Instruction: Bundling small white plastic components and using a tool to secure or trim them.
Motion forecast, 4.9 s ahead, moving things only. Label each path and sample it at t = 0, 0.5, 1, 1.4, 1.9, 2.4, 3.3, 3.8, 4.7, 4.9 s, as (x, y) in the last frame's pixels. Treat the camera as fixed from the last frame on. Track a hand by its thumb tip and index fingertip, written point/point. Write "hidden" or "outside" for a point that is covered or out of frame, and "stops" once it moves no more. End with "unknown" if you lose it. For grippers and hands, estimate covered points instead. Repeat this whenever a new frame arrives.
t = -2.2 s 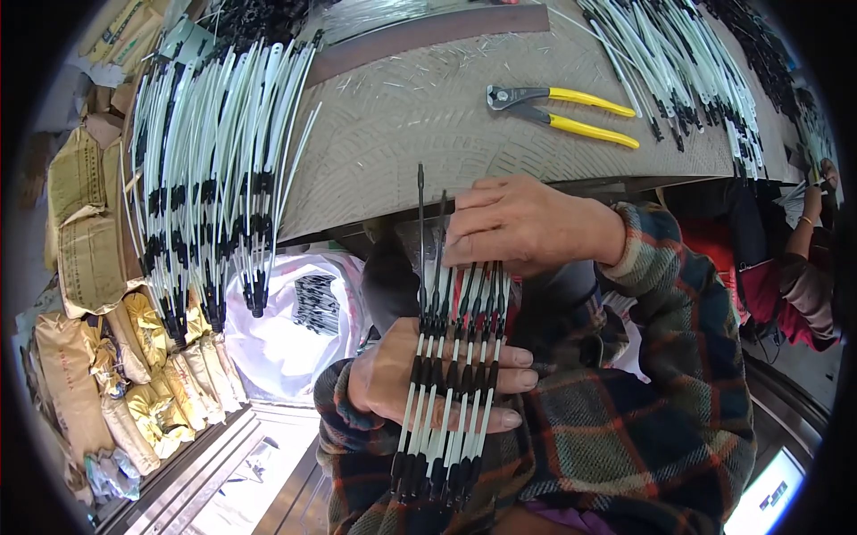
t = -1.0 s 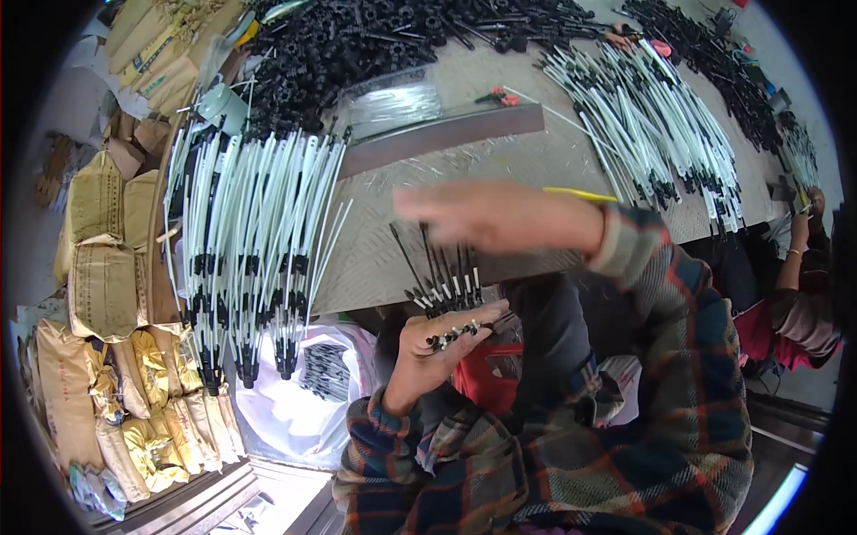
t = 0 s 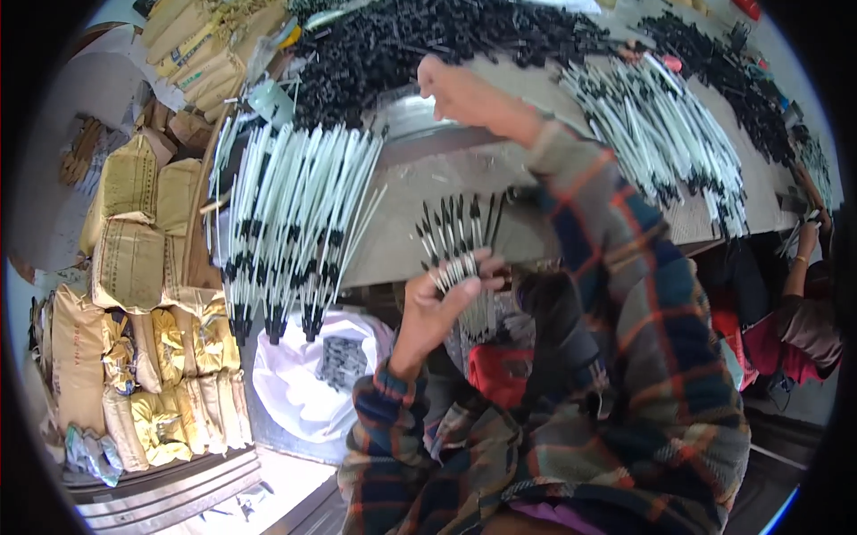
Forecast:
bundle of white umbrella ribs with black joints: (457, 265) (462, 273) (460, 273) (458, 273) (453, 272) (453, 272) (454, 273) (449, 274) (444, 279) (444, 279)
thin metal wire: hidden (502, 266) (521, 250) (519, 252) hidden hidden hidden hidden hidden hidden
left hand: (475, 282)/(482, 253) (459, 287)/(462, 268) (461, 285)/(461, 265) (461, 287)/(464, 277) (459, 291)/(465, 282) (443, 297)/(456, 292) (459, 298)/(467, 285) (452, 298)/(464, 291) (440, 307)/(450, 263) (442, 297)/(462, 279)
right hand: (428, 98)/(427, 90) (511, 261)/(504, 254) (506, 266)/(496, 254) (508, 268)/(495, 259) (508, 279)/(495, 266) (511, 281)/(498, 265) (496, 286)/(492, 267) (488, 295)/(468, 278) (482, 286)/(459, 274) (474, 289)/(463, 275)

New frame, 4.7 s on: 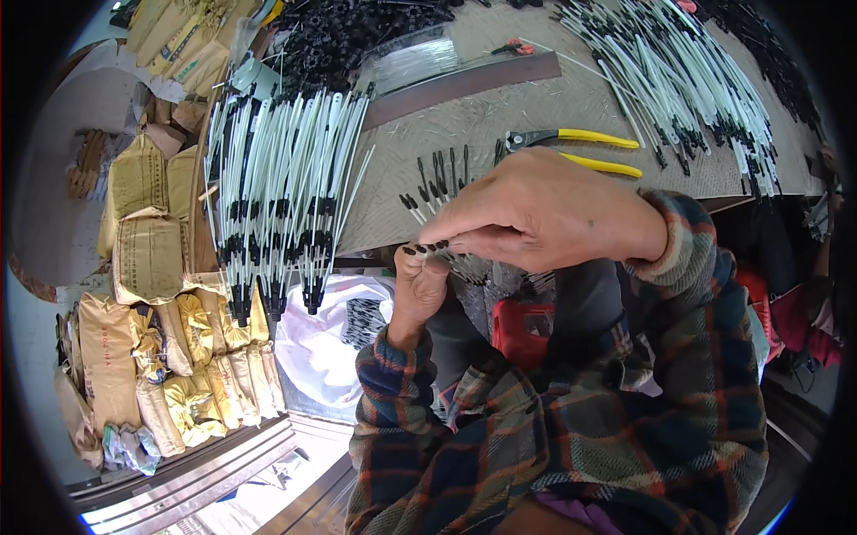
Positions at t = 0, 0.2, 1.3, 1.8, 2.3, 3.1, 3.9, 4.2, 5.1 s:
bundle of white umbrella ribs with black joints: (437, 241) (435, 241) (447, 224) (454, 216) (450, 223) (449, 223) (448, 220) (447, 224) (444, 226)
thin metal wire: hidden hidden (464, 219) (470, 206) (439, 233) (424, 239) (429, 231) (440, 237) (438, 244)
thin metal wire: hidden hidden hidden hidden (468, 174) (466, 176) (468, 170) (455, 175) (446, 181)
left hand: (435, 272)/(451, 222) (436, 260)/(463, 238) (479, 253)/(488, 227) (481, 238)/(494, 221) (475, 246)/(486, 226) (475, 247)/(485, 228) (480, 244)/(486, 223) (479, 249)/(486, 228) (480, 255)/(488, 227)
right hand: (473, 249)/(445, 236) (462, 252)/(449, 238) (409, 65)/(414, 63) (413, 41)/(411, 34) (518, 172)/(501, 163) (513, 178)/(489, 165) (505, 174)/(449, 166) (486, 174)/(448, 171) (477, 179)/(466, 172)

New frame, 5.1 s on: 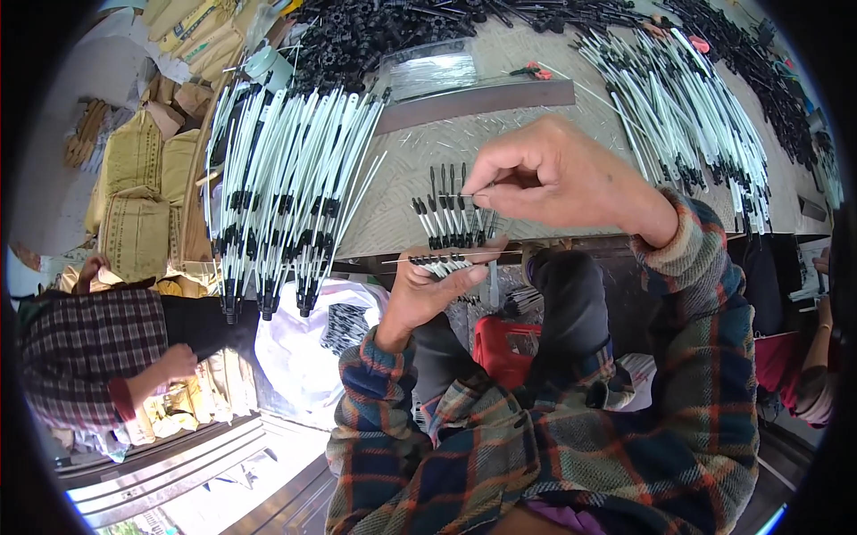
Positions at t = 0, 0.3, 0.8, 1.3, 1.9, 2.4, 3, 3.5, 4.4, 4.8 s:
bundle of white umbrella ribs with black joints: (453, 241) (453, 239) (452, 237) (459, 248) (453, 241) (454, 242) (447, 245) (442, 246) (457, 249) (463, 258)
thin metal wire: (442, 258) (438, 259) (445, 257) (455, 265) (444, 265) (444, 267) (440, 261) (437, 258) (458, 300) (483, 325)
thin metal wire: (463, 197) (468, 194) (468, 194) (460, 208) (443, 200) (443, 198) (432, 197) (421, 201) (462, 239) (461, 283)
left hand: (483, 272)/(493, 246) (483, 272)/(491, 247) (484, 274)/(492, 245) (487, 283)/(497, 261) (481, 280)/(494, 257) (482, 281)/(495, 257) (474, 275)/(477, 236) (472, 277)/(473, 248) (485, 306)/(498, 286) (485, 313)/(504, 295)
right hand: (493, 198)/(484, 190) (495, 197)/(479, 188) (490, 197)/(481, 189) (485, 213)/(457, 204) (469, 207)/(445, 196) (465, 205)/(431, 192) (447, 203)/(419, 194) (438, 206)/(420, 200) (474, 252)/(440, 219) (469, 240)/(438, 208)

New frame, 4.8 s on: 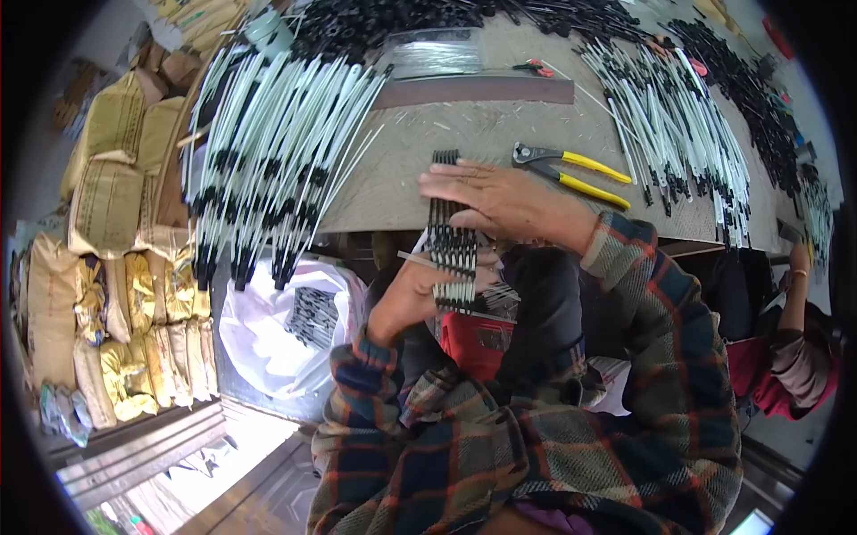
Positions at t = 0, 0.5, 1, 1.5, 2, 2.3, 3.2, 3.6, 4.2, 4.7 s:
bundle of white umbrella ribs with black joints: (453, 241) (453, 239) (463, 225) (493, 227) (501, 213) (493, 221) (453, 241) (454, 240) (458, 240) hidden
thin metal wire: (469, 310) hidden hidden hidden hidden hidden (450, 318) (457, 318) (477, 314) hidden
thin metal wire: (449, 266) (474, 229) (481, 260) hidden hidden hidden (448, 297) (453, 294) (474, 288) hidden
left hand: (472, 298)/(492, 281) (482, 262)/(452, 260) (446, 263)/(471, 199) (483, 266)/(490, 201) (499, 255)/(495, 194) (492, 262)/(492, 198) (446, 237)/(474, 207) (437, 239)/(476, 202) (431, 250)/(473, 201) unknown
right hand: (460, 224)/(432, 188) (457, 219)/(433, 180) (467, 179)/(444, 144) (466, 43)/(467, 40) (461, 32)/(465, 31) (456, 46)/(450, 44) (502, 158)/(501, 160) (494, 152)/(491, 151) (503, 156)/(500, 146) (506, 160)/(493, 144)

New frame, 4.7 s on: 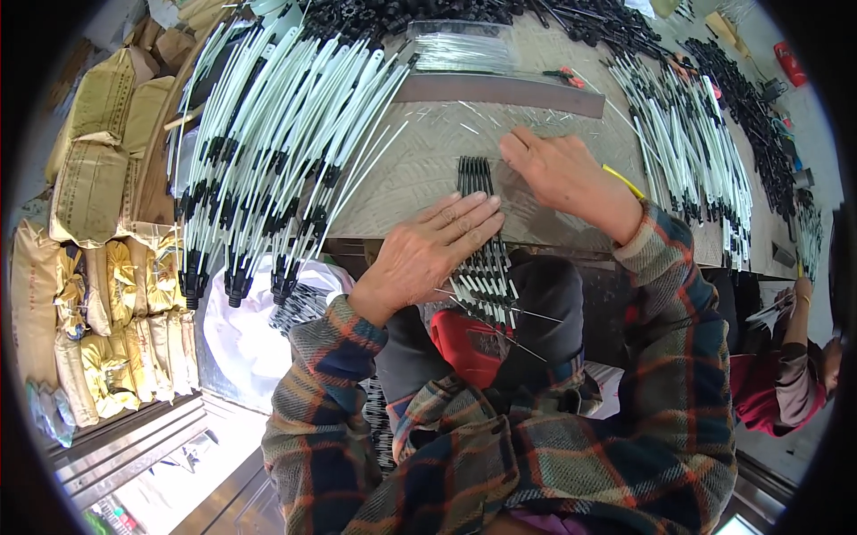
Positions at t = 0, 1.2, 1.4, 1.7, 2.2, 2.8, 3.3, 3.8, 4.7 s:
bundle of white umbrella ribs with black joints: hidden (496, 271) (491, 240) (490, 237) (543, 294) (583, 342) (591, 346) (586, 337) (588, 359)
thin metal wire: hidden hidden (497, 200) (509, 199) (548, 290) (601, 290) (602, 304) (588, 303) hidden
thin metal wire: hidden hidden (497, 226) (528, 216) (569, 250) (605, 281) (595, 311) hidden hidden
right hand: (530, 168)/(519, 151) (511, 270)/(522, 258) (562, 269)/(584, 245) (495, 292)/(507, 196) (525, 339)/(515, 300) (582, 319)/(570, 305) (574, 338)/(565, 323) (575, 332)/(563, 323) (579, 357)/(566, 348)

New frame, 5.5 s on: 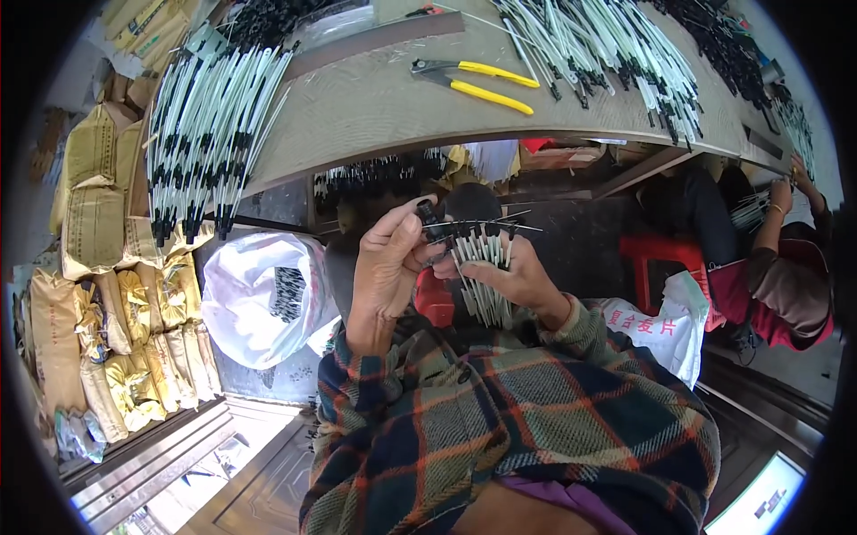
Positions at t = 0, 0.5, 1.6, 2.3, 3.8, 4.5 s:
bundle of white umbrella ribs with black joints: (482, 267) (483, 260) (477, 274) (471, 279) (476, 283) (480, 285)
thin metal wire: (485, 223) (489, 222) (484, 242) (468, 242) (459, 248) (469, 255)
black plastic umbrella hub: (431, 219) (439, 214) (433, 234) (426, 246) (429, 269) (442, 279)
left hand: (409, 217)/(427, 197) (443, 238)/(424, 197) (443, 254)/(424, 215) (424, 262)/(411, 228) (416, 281)/(431, 253) (427, 286)/(444, 260)
right hand: (466, 269)/(451, 251) (466, 268)/(460, 249) (459, 278)/(453, 254) (452, 277)/(448, 241) (459, 282)/(460, 267) (462, 288)/(456, 277)

